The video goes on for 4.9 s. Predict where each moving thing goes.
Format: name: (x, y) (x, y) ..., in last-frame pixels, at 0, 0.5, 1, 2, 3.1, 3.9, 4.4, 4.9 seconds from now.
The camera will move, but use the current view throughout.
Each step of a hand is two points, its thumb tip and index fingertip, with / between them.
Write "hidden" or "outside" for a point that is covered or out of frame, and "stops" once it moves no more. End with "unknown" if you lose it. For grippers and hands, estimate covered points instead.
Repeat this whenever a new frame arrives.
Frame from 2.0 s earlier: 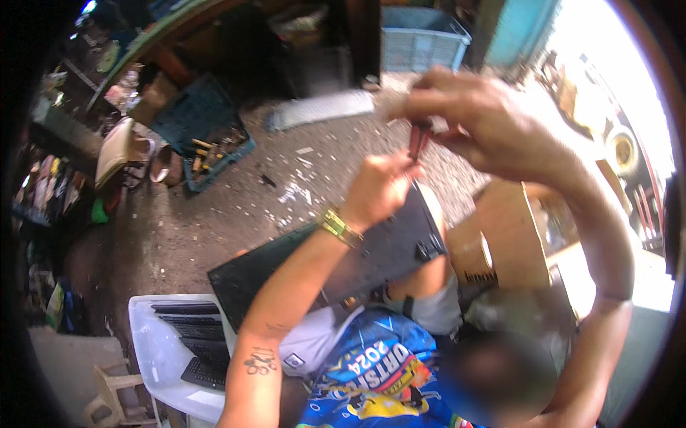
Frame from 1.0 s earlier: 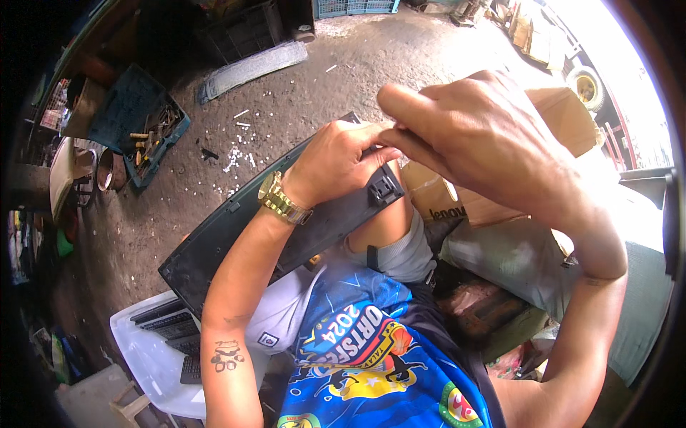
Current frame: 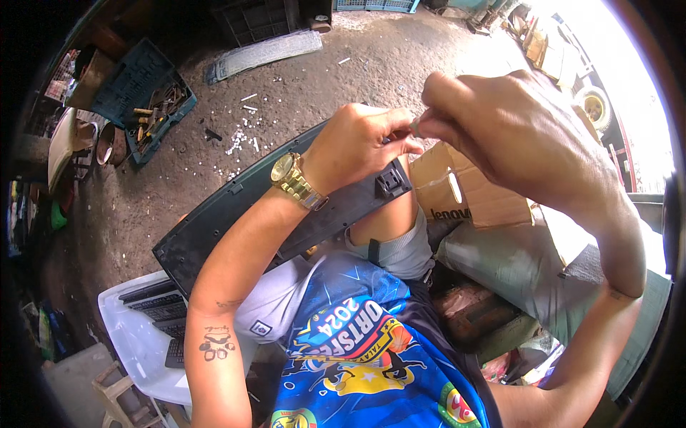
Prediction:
black keyboard: (281, 214) (281, 214) (281, 214) (281, 214) (281, 214) (282, 217) (240, 139) (200, 140)
red-handled screwdriver: (414, 125) (424, 105) (456, 186) (459, 213) (458, 204) (474, 173) (529, 169) (419, 126)
left hand: (414, 144)/(410, 132) (420, 134)/(409, 118) (436, 198)/(423, 184) (420, 202)/(424, 196) (436, 209)/(429, 195) (396, 156)/(391, 127) (225, 97)/(221, 78) (181, 85)/(185, 83)
right hand: (459, 132)/(446, 105) (451, 117)/(412, 58) (462, 203)/(473, 154) (478, 244)/(475, 216) (468, 245)/(468, 217) (480, 199)/(505, 150) (558, 189)/(604, 154) (455, 147)/(523, 91)

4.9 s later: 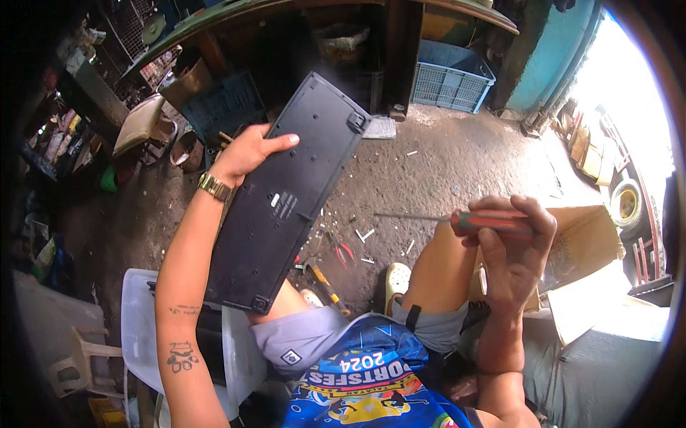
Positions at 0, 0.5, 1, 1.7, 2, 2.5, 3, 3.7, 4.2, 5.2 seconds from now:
black keyboard: (284, 187) (315, 161) (303, 216) (303, 217) (302, 220) (304, 218) (305, 217) (308, 218) (309, 217) (283, 247)
red-handled screwdriver: (461, 221) (485, 135) (480, 169) (334, 232) (346, 235) (322, 231) (323, 232) (326, 235) (327, 209) (309, 232)
left hand: (298, 141)/(296, 138) (293, 122)/(297, 117) (291, 201)/(287, 195) (294, 215)/(283, 191) (288, 188)/(283, 182) (290, 192)/(288, 184) (291, 191)/(290, 185) (296, 194)/(289, 183) (288, 188)/(283, 184) (254, 226)/(247, 225)
right hand: (480, 237)/(524, 202) (503, 170)/(540, 156) (491, 181)/(504, 176) (352, 230)/(352, 226) (355, 242)/(350, 235) (330, 240)/(330, 230) (332, 242)/(331, 230) (334, 241)/(326, 229) (339, 206)/(344, 198) (324, 222)/(326, 222)

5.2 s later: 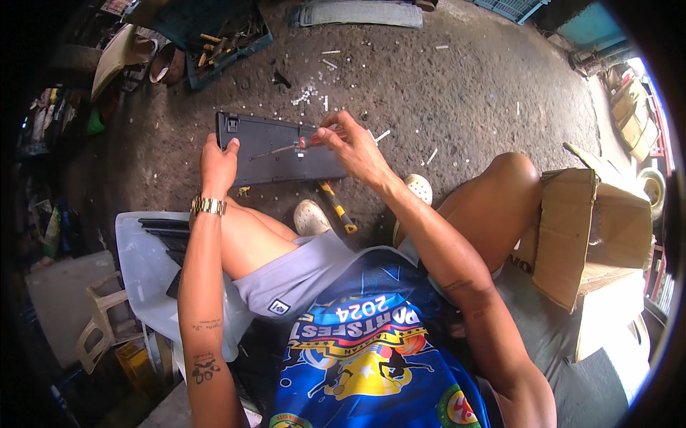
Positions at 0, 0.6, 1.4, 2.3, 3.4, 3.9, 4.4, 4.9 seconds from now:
black keyboard: (281, 150) (294, 137) (291, 134) (292, 134) stops
red-handled screwdriver: (301, 143) (326, 135) (320, 128) (323, 127) (337, 124) (341, 137) (338, 126) (333, 120)
left hand: (235, 139)/(227, 138) (243, 97)/(259, 102) (236, 99)/(255, 105) (234, 97)/(252, 103) (241, 98)/(252, 102) stops
right hand: (321, 130)/(325, 129) (349, 122)/(354, 121) (339, 127)/(344, 107) (346, 119)/(343, 109) (357, 123)/(354, 127) (359, 132)/(350, 153) (355, 120)/(355, 115) (352, 119)/(357, 107)

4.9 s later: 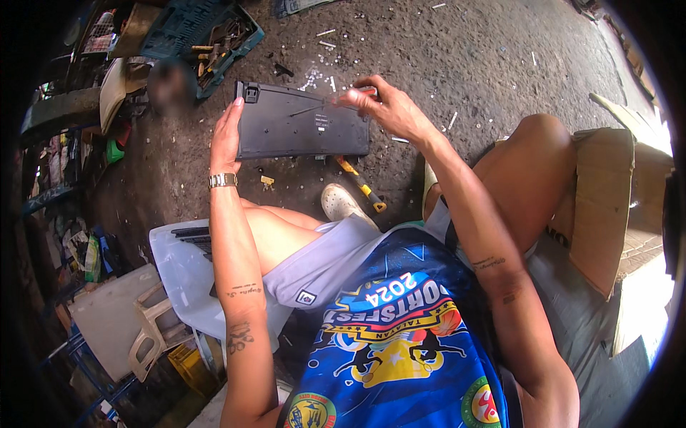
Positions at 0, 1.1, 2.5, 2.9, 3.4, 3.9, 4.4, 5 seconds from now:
red-handled screwdriver: (334, 102) (366, 65) (339, 118) (336, 126) (334, 120) stops
right hand: (352, 97)/(357, 83) (384, 78)/(378, 77) (356, 107)/(357, 111) (354, 131)/(350, 126) (346, 108)/(352, 98) (347, 108)/(350, 99) (347, 110)/(348, 102) (353, 119)/(352, 101)

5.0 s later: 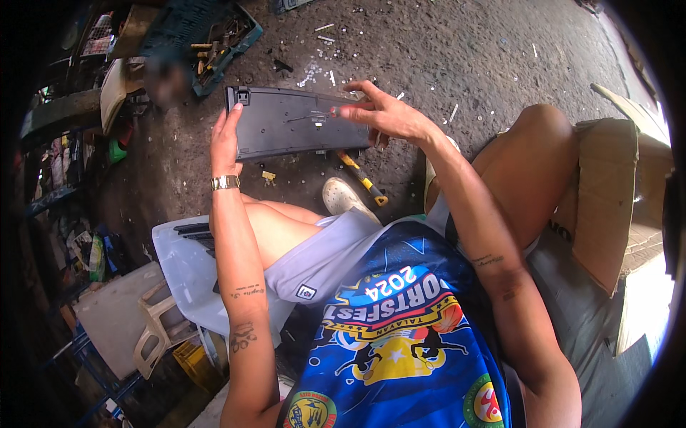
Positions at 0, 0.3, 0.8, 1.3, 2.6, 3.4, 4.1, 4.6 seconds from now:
red-handled screwdriver: (333, 111) (343, 114) (338, 117) (339, 118) (344, 121) (356, 105) (357, 99) (321, 97)
left hand: (238, 103)/(245, 101) (237, 104)/(243, 101) (239, 103)/(245, 101) (239, 103)/(244, 102) (240, 103)/(246, 102) (234, 121)/(231, 116) (233, 119)/(230, 111) (240, 111)/(235, 102)
right hand: (350, 111)/(350, 94) (353, 112)/(351, 107) (351, 115)/(347, 109) (352, 114)/(349, 110) (351, 108)/(351, 105) (363, 109)/(362, 104) (364, 101)/(365, 95) (333, 103)/(330, 94)

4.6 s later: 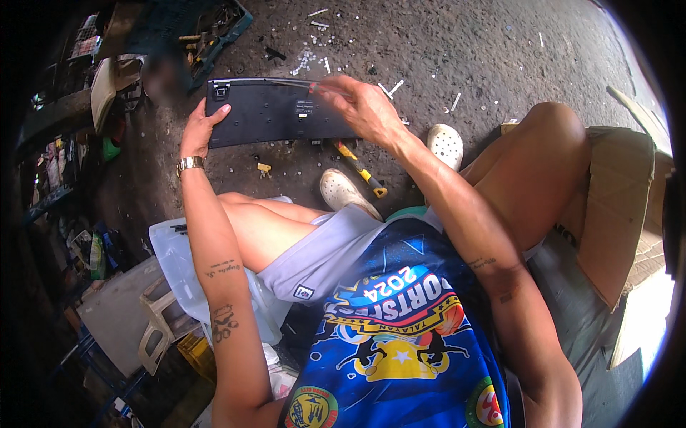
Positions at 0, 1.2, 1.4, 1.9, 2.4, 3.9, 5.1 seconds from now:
red-handled screwdriver: (314, 89) (328, 81) (332, 78) (331, 70) (327, 68) (316, 88) (349, 84)
left hand: (229, 105)/(225, 96) (247, 101)/(229, 85) (248, 99)/(240, 85) (246, 100)/(239, 89) (245, 102)/(238, 88) (237, 103)/(229, 93) (235, 101)/(224, 94)
right hand: (327, 95)/(324, 85) (338, 83)/(339, 69) (342, 65)/(349, 57) (342, 63)/(355, 51) (341, 65)/(344, 46) (328, 63)/(333, 61) (354, 79)/(351, 82)

